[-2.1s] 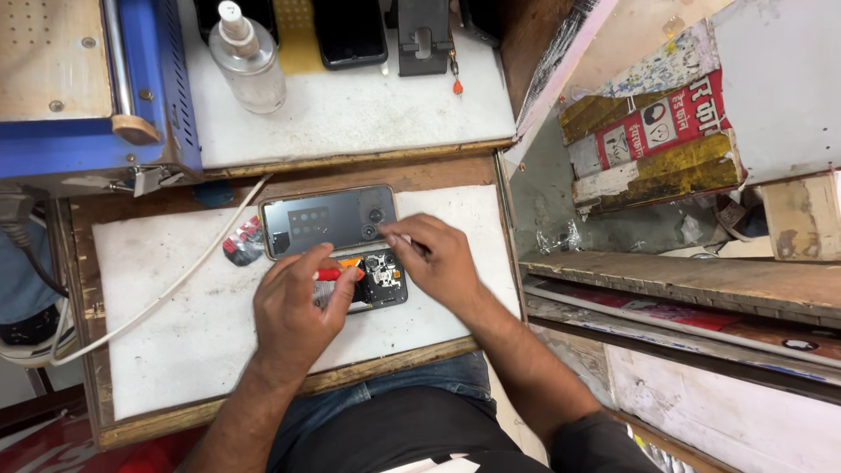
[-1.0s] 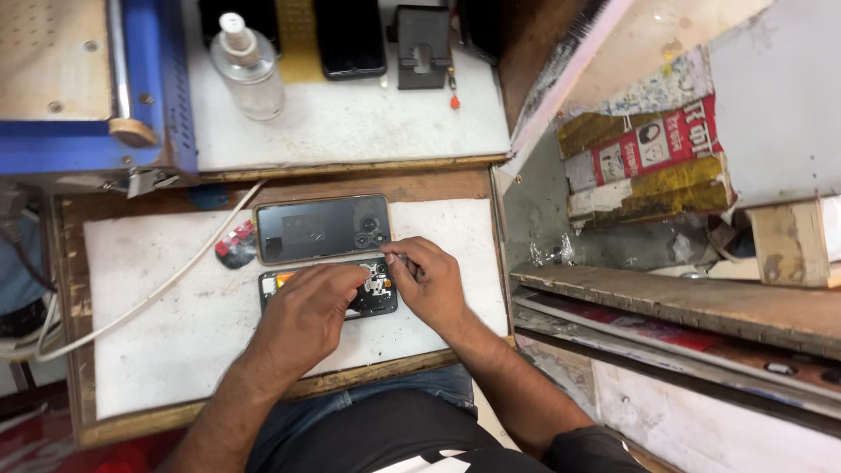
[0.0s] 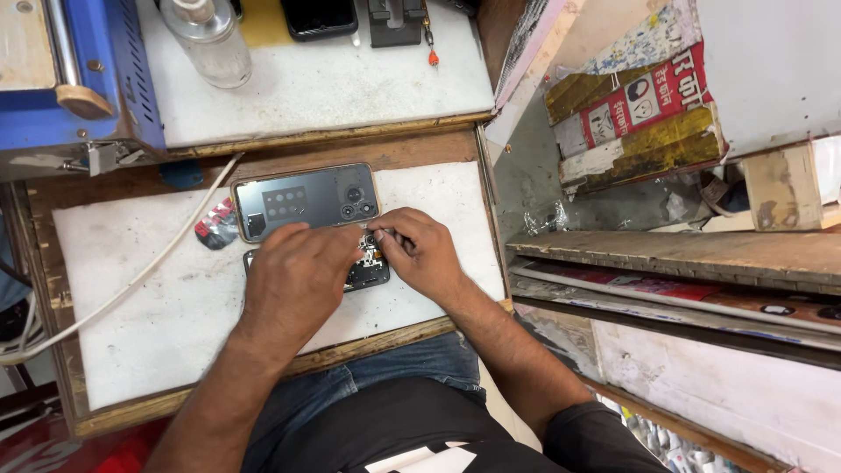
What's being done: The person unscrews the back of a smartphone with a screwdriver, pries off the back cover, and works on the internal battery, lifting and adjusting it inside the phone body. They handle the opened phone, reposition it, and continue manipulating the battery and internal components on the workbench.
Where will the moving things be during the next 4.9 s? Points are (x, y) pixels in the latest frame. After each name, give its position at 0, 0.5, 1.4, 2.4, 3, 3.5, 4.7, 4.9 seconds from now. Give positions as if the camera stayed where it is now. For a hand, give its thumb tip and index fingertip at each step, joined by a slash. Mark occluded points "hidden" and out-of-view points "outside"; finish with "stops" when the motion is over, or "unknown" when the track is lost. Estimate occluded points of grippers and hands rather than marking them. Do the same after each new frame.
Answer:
red and orange screwdriver: hidden hidden hidden (332, 237) (372, 251) (370, 245) hidden hidden
left hand: (357, 250)/(354, 233) (339, 258)/(368, 229) (365, 251)/(361, 235) (355, 240)/(328, 207) (369, 258)/(374, 233) (375, 251)/(367, 227) (379, 254)/(370, 232) (390, 259)/(376, 244)
right hand: (376, 232)/(367, 220) (363, 260)/(357, 234) (363, 258)/(363, 239) (373, 234)/(368, 226) (385, 227)/(383, 215) (377, 236)/(384, 229) (380, 253)/(386, 242) (386, 245)/(382, 234)

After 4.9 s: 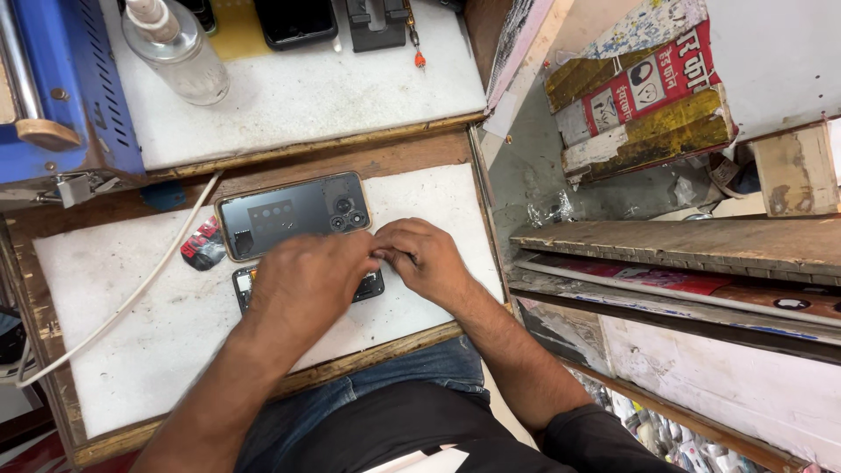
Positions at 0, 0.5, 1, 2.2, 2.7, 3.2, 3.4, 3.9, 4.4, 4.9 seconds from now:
red and orange screwdriver: hidden hidden (341, 249) hidden hidden hidden hidden hidden (355, 245) (295, 269)
left hand: (378, 268)/(363, 254) (375, 258)/(363, 249) (368, 250)/(343, 226) (393, 259)/(374, 251) (375, 265)/(392, 255) (373, 269)/(403, 245) (386, 261)/(398, 238) (388, 259)/(388, 231) (384, 247)/(358, 219) (323, 267)/(287, 234)
right hand: (376, 251)/(371, 241) (375, 262)/(377, 250) (374, 257)/(372, 246) (394, 232)/(400, 227) (392, 267)/(403, 258) (391, 263)/(386, 249) (388, 258)/(383, 242) (386, 261)/(387, 244) (382, 262)/(385, 250) (380, 270)/(376, 261)

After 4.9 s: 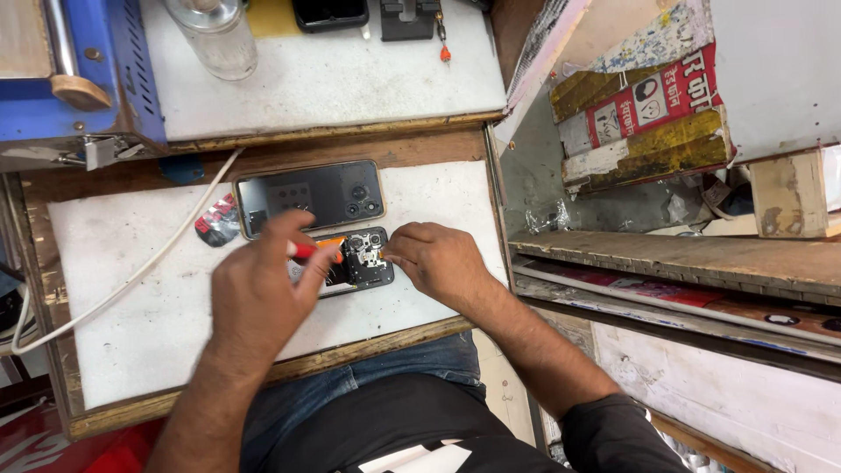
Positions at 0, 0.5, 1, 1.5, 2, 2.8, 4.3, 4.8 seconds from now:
red and orange screwdriver: (309, 252) (336, 272) hidden hidden hidden hidden (367, 261) hidden
left hand: (336, 253)/(304, 217) (360, 277)/(336, 245) (366, 277)/(353, 250) (355, 286)/(376, 264) (368, 269)/(369, 243) (360, 283)/(388, 260) (384, 269)/(368, 242) (378, 290)/(415, 269)
right hand: (390, 261)/(386, 252) (362, 225)/(364, 214) (325, 206)/(294, 184) (395, 221)/(379, 206) (380, 282)/(377, 264) (380, 283)/(380, 263) (426, 238)/(411, 230) (419, 241)/(406, 233)

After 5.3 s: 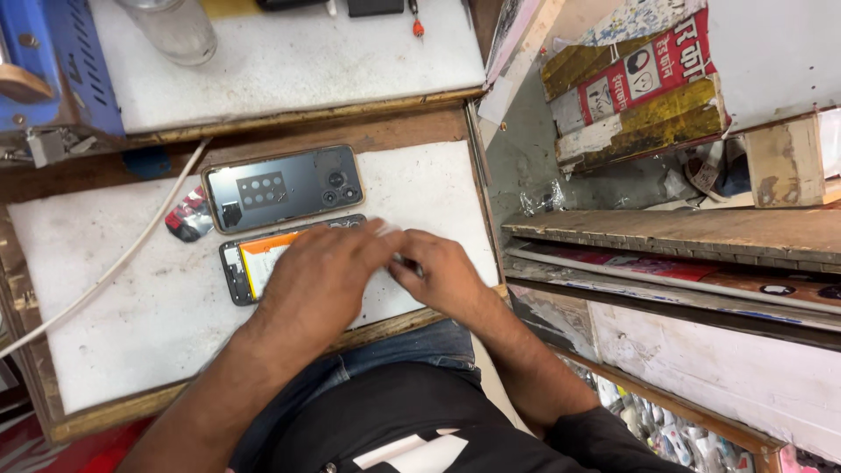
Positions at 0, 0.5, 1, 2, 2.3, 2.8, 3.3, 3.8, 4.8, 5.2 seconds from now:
left hand: (369, 259)/(403, 232) (348, 267)/(379, 234) (368, 266)/(388, 246) (334, 278)/(311, 247) (345, 278)/(324, 247) (348, 282)/(364, 260) (353, 277)/(366, 260) (350, 281)/(375, 267) (352, 277)/(363, 261) (329, 263)/(296, 245)
right hand: (391, 267)/(387, 248) (385, 264)/(386, 252) (387, 269)/(385, 252) (351, 231)/(352, 220) (299, 197)/(303, 184) (319, 177)/(306, 163) (389, 255)/(381, 240) (385, 266)/(375, 249) (373, 282)/(373, 260) (343, 271)/(342, 255)

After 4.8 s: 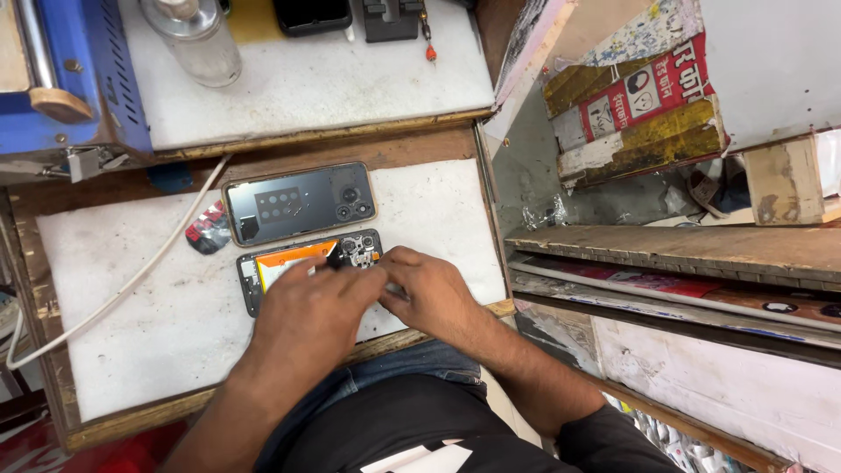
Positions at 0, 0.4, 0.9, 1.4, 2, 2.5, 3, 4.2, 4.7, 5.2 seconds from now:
red and orange screwdriver: hidden (313, 277) (274, 259) (362, 276) (400, 290) hidden hidden hidden hidden (363, 272)
left hand: (362, 292)/(372, 276) (339, 278)/(309, 260) (297, 250)/(262, 230) (382, 280)/(367, 253) (399, 302)/(425, 283) (380, 290)/(416, 261) (377, 291)/(405, 273) (395, 281)/(387, 275) (401, 286)/(391, 260) (385, 278)/(367, 251)
right hand: (380, 297)/(380, 275) (352, 286)/(351, 270) (337, 207)/(334, 196) (387, 244)/(387, 232) (391, 248)/(388, 237) (402, 283)/(398, 264) (399, 290)/(396, 268) (399, 288)/(402, 272) (392, 289)/(396, 272) (389, 286)/(387, 265)

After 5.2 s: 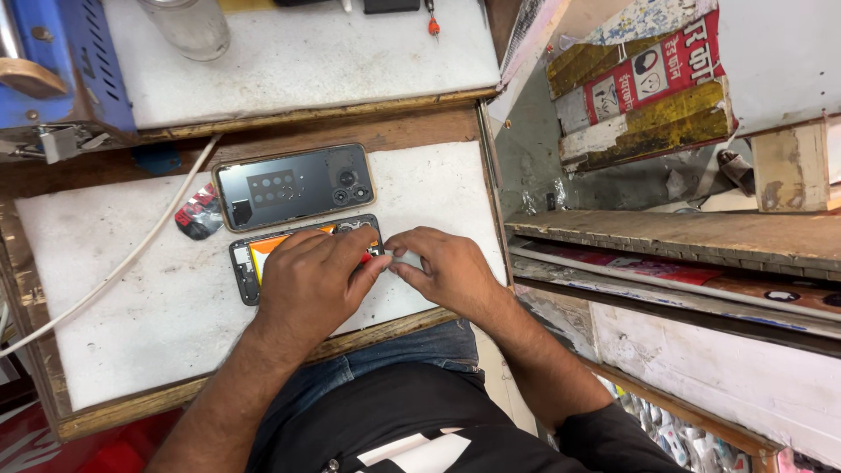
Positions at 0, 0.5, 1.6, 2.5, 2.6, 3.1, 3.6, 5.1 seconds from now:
red and orange screwdriver: (365, 258) (325, 244) (192, 253) (246, 242) (253, 241) (286, 235) hidden (239, 242)
opened smartphone with orange-labelled battery: (307, 259) (307, 259) (315, 258) (347, 255) stops
left hand: (388, 263)/(370, 235) (354, 252)/(326, 223) (217, 236)/(163, 224) (295, 231)/(289, 206) (293, 246)/(309, 212) (282, 233)/(293, 207) (290, 226)/(291, 201) (266, 236)/(229, 218)
right hand: (392, 271)/(390, 249) (367, 259)/(364, 233) (308, 302)/(287, 255) (342, 297)/(330, 252) (341, 296)/(321, 257) (327, 290)/(318, 260) (317, 260)/(310, 240) (306, 250)/(307, 241)

